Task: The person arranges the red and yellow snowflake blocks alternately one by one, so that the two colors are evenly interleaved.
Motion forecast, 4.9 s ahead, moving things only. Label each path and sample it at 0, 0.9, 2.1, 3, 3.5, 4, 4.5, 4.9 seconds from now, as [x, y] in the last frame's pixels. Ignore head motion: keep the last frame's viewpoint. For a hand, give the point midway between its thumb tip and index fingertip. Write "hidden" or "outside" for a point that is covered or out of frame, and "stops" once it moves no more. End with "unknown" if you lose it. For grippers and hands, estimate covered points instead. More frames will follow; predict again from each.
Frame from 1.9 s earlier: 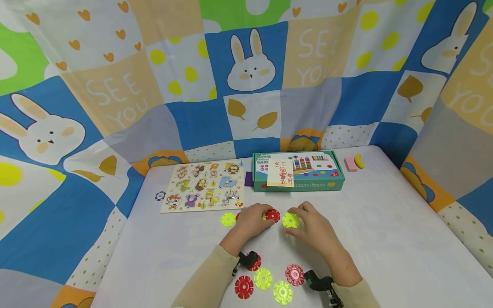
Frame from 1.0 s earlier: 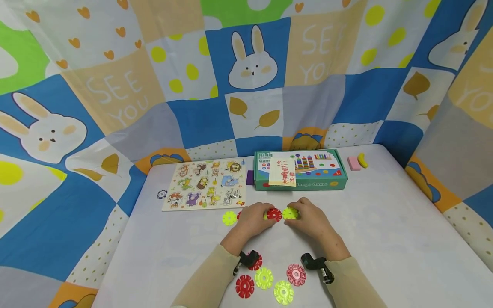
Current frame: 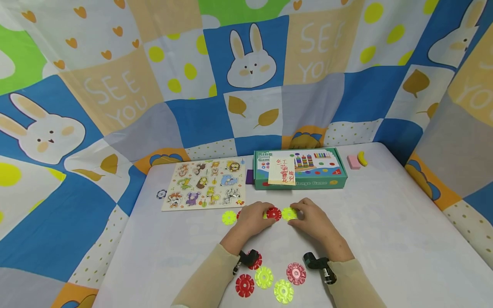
red snowflake block: [296, 274] [296, 274] [296, 274] [289, 276] [290, 271] [303, 239] [308, 211] [307, 210]
left hand: [276, 215] [290, 214] stops
right hand: [291, 216] [305, 239] [297, 277] [290, 282] [293, 276] [305, 244] [309, 215] [308, 214]

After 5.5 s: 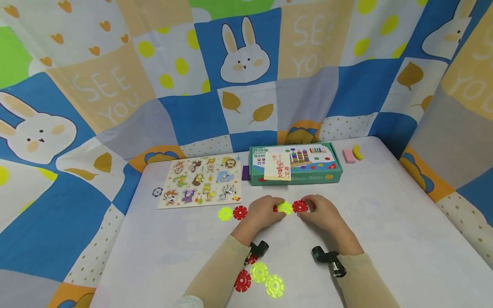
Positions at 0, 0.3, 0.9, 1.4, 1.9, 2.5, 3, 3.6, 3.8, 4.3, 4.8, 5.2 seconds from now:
yellow snowflake block: [274, 286] [274, 286] [274, 286] [274, 286] [275, 284] [274, 287] [276, 273] [297, 238] [300, 227] [293, 223] [293, 224] [297, 240]
left hand: [287, 210] [291, 207] [303, 209] stops
right hand: [302, 208] [302, 208] [306, 209] [308, 233] [278, 287] [277, 292] [275, 270] [300, 239] [307, 226] [297, 231] [296, 231] [299, 244]

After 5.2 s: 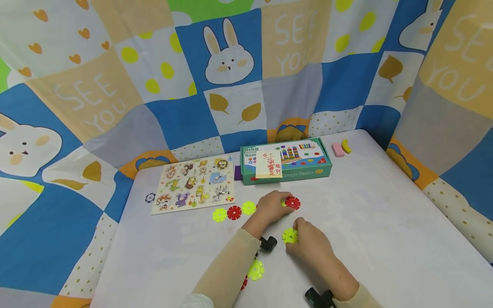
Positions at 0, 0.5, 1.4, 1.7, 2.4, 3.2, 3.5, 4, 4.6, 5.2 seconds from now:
yellow snowflake block: [290, 236] [290, 238] [310, 200] stops
red snowflake block: hidden hidden hidden hidden [245, 252] [245, 252] [245, 252] [243, 252] [260, 247] [316, 236]
red snowflake block: [244, 282] [244, 282] [244, 282] [244, 282] [244, 282] [244, 282] [244, 282] [244, 282] [249, 264] [295, 246]
left hand: [295, 204] [295, 204] [295, 204] [295, 203] [307, 200] stops
right hand: [293, 240] [291, 240] [310, 202] [308, 201] [312, 200] [314, 200] [300, 218] [243, 268] [242, 271] [292, 245]

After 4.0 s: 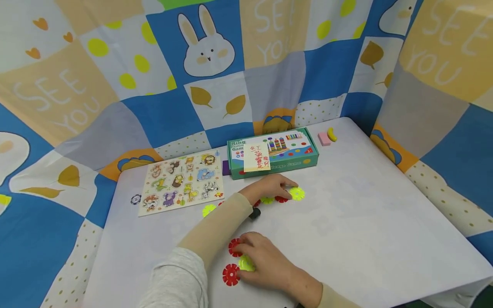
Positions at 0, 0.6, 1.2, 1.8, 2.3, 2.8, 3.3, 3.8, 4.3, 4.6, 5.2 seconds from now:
red snowflake block: [235, 247] [252, 241] [306, 226] [304, 226] [311, 199] [312, 190] stops
yellow snowflake block: [246, 264] hidden hidden [306, 248] stops
red snowflake block: [231, 275] [241, 261] [286, 238] stops
left hand: [297, 192] [297, 192] [299, 192] [298, 193] [300, 194] [298, 193] [298, 193] [308, 189] [313, 190] stops
right hand: [236, 264] [234, 267] [283, 237] [306, 228] [312, 196] [314, 190] [313, 190] [317, 188] [317, 188] [321, 188] [318, 209]

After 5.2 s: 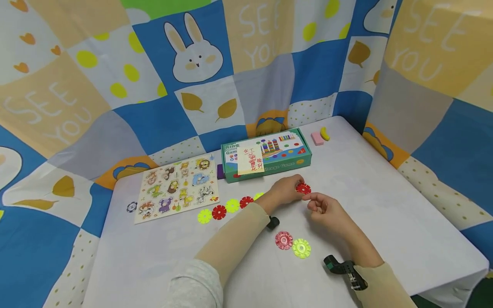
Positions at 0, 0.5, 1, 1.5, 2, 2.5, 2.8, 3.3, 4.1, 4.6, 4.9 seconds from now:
yellow snowflake block: [301, 248] [301, 247] [301, 245] [301, 247] [312, 214] [317, 187] stops
left hand: [307, 190] [307, 191] [307, 191] [307, 191] [307, 191] [307, 191] [307, 191] [307, 191] [308, 192] [315, 188] [317, 188]
right hand: [311, 209] [297, 247] [298, 250] [299, 252] [309, 217] [317, 188] [315, 185] [318, 188] [321, 189] [320, 189] [325, 186]

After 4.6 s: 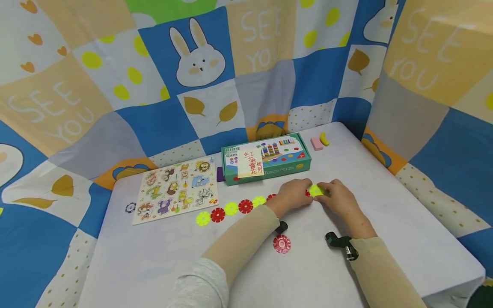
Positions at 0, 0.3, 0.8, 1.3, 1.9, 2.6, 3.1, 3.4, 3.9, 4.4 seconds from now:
red snowflake block: [282, 244] [282, 244] [282, 244] [282, 244] [282, 247] [301, 225] [329, 195] [332, 186] stops
right hand: [319, 193] [324, 190] [322, 200] [294, 238] [283, 249] [303, 223] [331, 194] [335, 184] [335, 188] [332, 188]

